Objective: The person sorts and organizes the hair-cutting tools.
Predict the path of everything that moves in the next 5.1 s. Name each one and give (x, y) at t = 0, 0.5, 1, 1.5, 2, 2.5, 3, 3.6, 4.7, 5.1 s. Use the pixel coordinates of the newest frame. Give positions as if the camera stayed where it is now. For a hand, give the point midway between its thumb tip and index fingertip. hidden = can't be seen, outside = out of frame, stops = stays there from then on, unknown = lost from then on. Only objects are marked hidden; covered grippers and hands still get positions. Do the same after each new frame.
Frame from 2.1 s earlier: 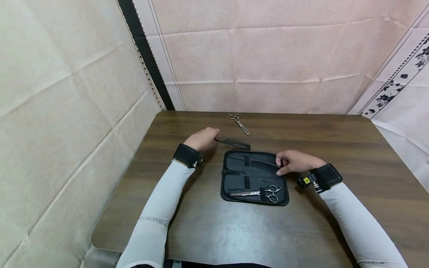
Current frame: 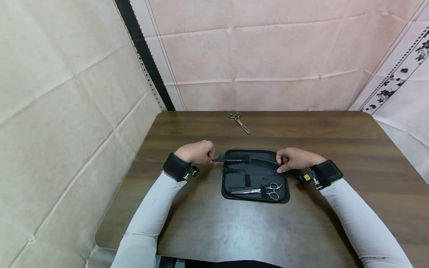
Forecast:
left hand: (207, 162) (208, 162) (209, 160) (211, 156) (211, 158) (211, 161) (212, 162) (213, 165) stops

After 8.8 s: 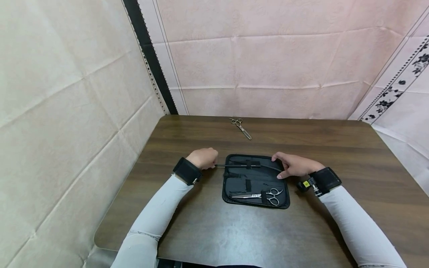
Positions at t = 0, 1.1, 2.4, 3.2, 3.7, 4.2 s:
left hand: (211, 169) (213, 168) (218, 167) (220, 168) stops

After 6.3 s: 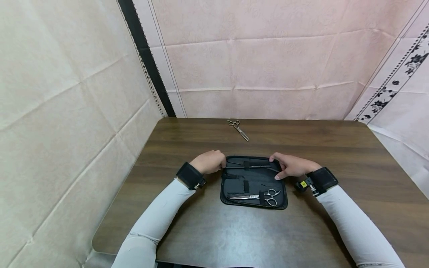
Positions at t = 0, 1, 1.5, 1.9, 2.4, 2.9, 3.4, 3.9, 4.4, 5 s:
left hand: (221, 169) (228, 168) (227, 170) (227, 170) (226, 171) (225, 171) (225, 171) (227, 167) (232, 156) (235, 139)

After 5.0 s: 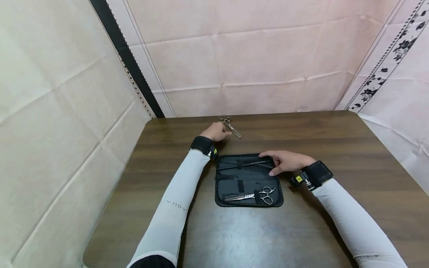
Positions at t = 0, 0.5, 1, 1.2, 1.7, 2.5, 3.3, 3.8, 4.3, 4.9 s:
silver thinning scissors: (231, 127) (231, 127) (237, 133) (236, 133) (231, 123) (223, 139) (215, 151) (214, 148) (229, 153) (247, 173)
left hand: (226, 137) (231, 127) (233, 127) (231, 128) (228, 129) (218, 144) (209, 155) (209, 151) (224, 154) (240, 167)
right hand: (263, 165) (262, 166) (263, 166) (263, 166) (263, 166) (263, 166) (263, 167) (263, 166) (261, 147) (254, 168)

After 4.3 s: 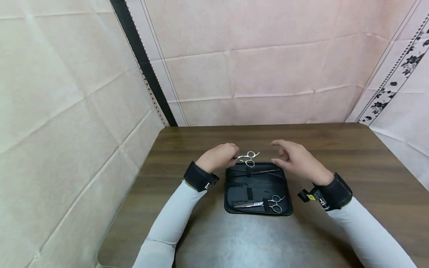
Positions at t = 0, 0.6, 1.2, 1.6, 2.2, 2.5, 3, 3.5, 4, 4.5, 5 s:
silver thinning scissors: (240, 158) (255, 173) (254, 170) (259, 167) (278, 171) (280, 173) (280, 180) (280, 184) (277, 185) (275, 187) (275, 189)
left hand: (234, 160) (250, 173) (250, 170) (249, 166) (236, 174) (236, 178) stops
right hand: (270, 154) (263, 173) (267, 175) (272, 172) (300, 171) (302, 173) (297, 177) (294, 180) (292, 182) (295, 183) (291, 188)

